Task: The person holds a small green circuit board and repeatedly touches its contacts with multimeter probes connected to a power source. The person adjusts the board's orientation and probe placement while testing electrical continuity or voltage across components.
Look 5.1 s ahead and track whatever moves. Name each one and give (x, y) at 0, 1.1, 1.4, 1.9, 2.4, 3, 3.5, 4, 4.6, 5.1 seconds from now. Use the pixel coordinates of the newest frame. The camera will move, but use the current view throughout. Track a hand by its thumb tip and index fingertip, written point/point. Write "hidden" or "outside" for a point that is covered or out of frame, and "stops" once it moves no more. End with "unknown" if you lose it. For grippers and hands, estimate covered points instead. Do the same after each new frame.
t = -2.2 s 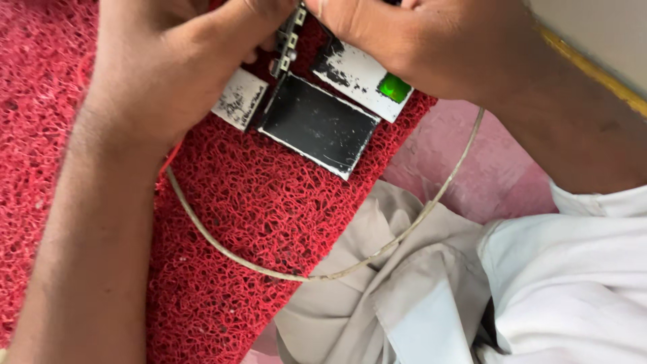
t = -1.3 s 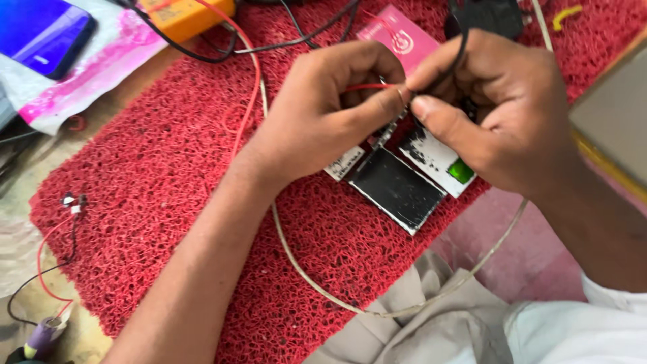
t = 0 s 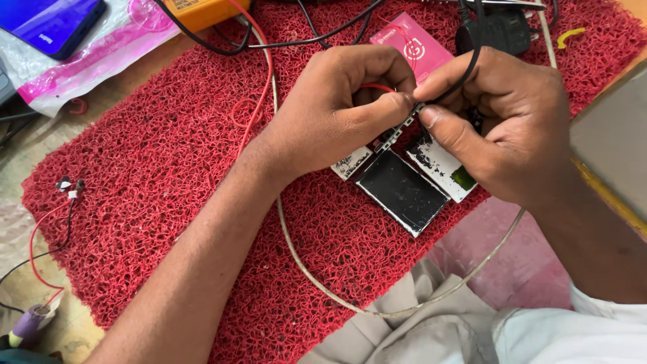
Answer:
black multimeter probe lead: (460, 79) (456, 77) (457, 78) (457, 79) (448, 83) (449, 86) stops
left hand: (403, 103)/(405, 100) (399, 105)/(402, 106) (402, 103)/(404, 103) (403, 104)/(405, 100) (403, 97)/(406, 100) (407, 100)/(406, 104) (412, 101)/(409, 106) (411, 100)/(417, 94) stops

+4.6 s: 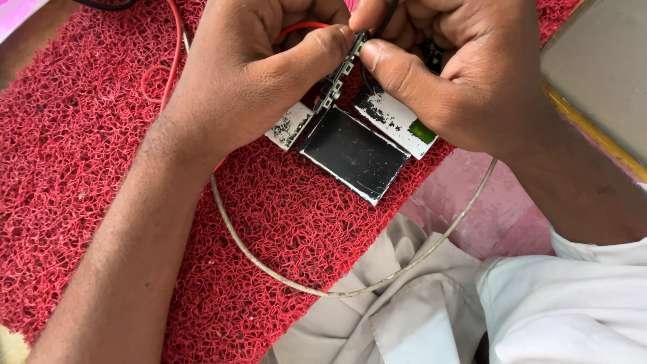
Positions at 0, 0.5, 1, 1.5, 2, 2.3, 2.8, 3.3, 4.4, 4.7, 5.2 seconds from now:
red multimeter probe lead: (303, 25) (304, 26) (304, 24) (302, 24) (176, 62) (228, 160) (222, 164) (223, 164) (219, 159) (297, 20) (294, 33)
left hand: (348, 37)/(358, 27) (348, 37)/(355, 25) (344, 37)/(353, 28) (345, 36)/(353, 18) (332, 30)/(327, 42) (335, 36)/(333, 51) (337, 33)/(325, 60) (337, 32)/(329, 60) (328, 37)/(319, 59) (337, 29)/(337, 35) (332, 51)/(338, 59)
right hand: (366, 44)/(366, 41) (369, 49)/(363, 36) (371, 48)/(366, 39) (369, 48)/(365, 37) (374, 49)/(372, 50) (379, 51)/(388, 65) (389, 54)/(387, 58) (389, 58)/(388, 58) (385, 47)/(386, 49) (383, 52)/(380, 46) (368, 59)/(369, 44)

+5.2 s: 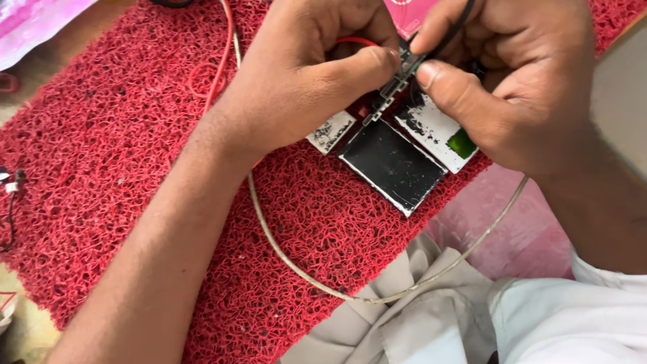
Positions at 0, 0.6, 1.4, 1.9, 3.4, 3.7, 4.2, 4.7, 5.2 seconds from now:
small green circuit board: (396, 83) (408, 68) (402, 76) (434, 228) (380, 111) (406, 64) (368, 8) outside outside
red multimeter probe lead: (355, 40) (363, 44) (381, 53) (422, 212) (336, 96) (347, 56) (311, 12) outside outside
black multimeter probe lead: (450, 30) (461, 20) (466, 31) (481, 193) (502, 88) (513, 78) (467, 15) outside outside
left hand: (390, 59)/(394, 67) (401, 75)/(395, 65) (386, 74)/(395, 52) (425, 221)/(433, 198) (359, 112)/(361, 92) (385, 69)/(385, 52) (348, 28)/(334, 4) (344, 9)/outside (335, 15)/outside
right hand: (424, 68)/(427, 54) (429, 56)/(432, 34) (434, 90)/(433, 71) (472, 203)/(470, 194) (470, 111)/(468, 88) (492, 91)/(511, 82) (444, 37)/(467, 6) (446, 4)/outside outside

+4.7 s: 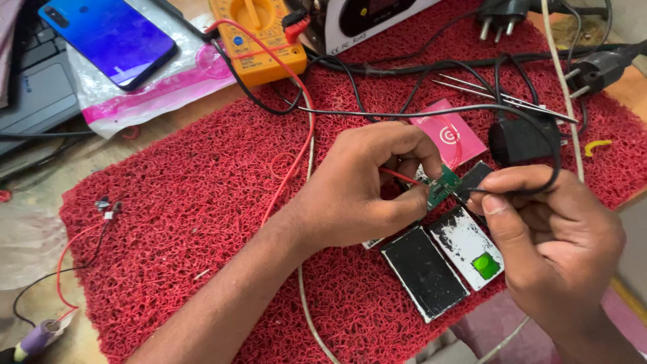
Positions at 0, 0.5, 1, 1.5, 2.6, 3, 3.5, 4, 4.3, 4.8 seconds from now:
black multimeter probe lead: (511, 192) (504, 198) (500, 198) (499, 194) stops
left hand: (418, 193)/(426, 174) (412, 196)/(428, 171) (405, 198)/(428, 171) (404, 198)/(426, 171) (406, 202)/(425, 175) stops
right hand: (492, 199)/(500, 182) (492, 198)/(497, 186) (486, 195)/(493, 180) (483, 193)/(494, 179) (481, 191)/(490, 178) (482, 193)/(491, 180) stops

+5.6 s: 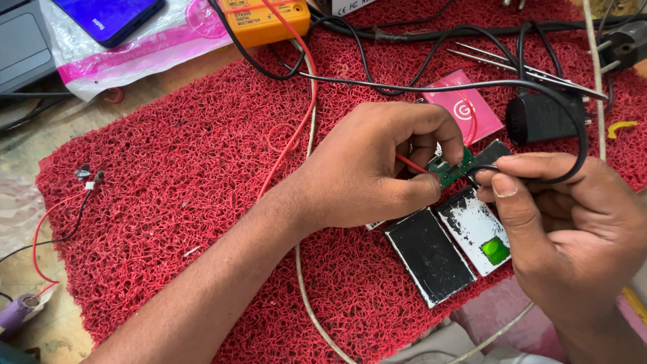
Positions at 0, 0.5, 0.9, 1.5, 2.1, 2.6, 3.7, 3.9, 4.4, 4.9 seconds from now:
black multimeter probe lead: (522, 179) (521, 179) (520, 180) (520, 181) (518, 182) (520, 183) (521, 191) stops

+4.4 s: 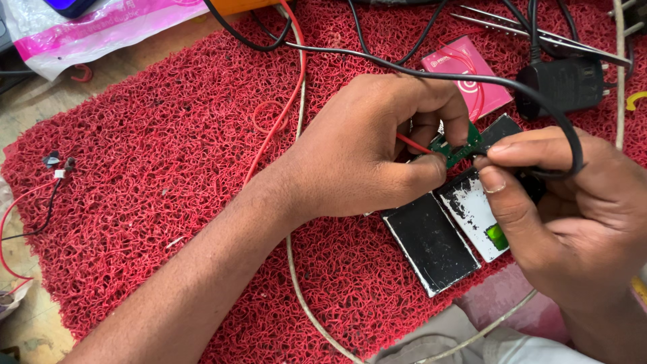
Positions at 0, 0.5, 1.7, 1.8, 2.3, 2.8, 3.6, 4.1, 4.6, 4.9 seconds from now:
right hand: (490, 172)/(508, 153) (487, 170)/(500, 154) (484, 173)/(494, 156) stops

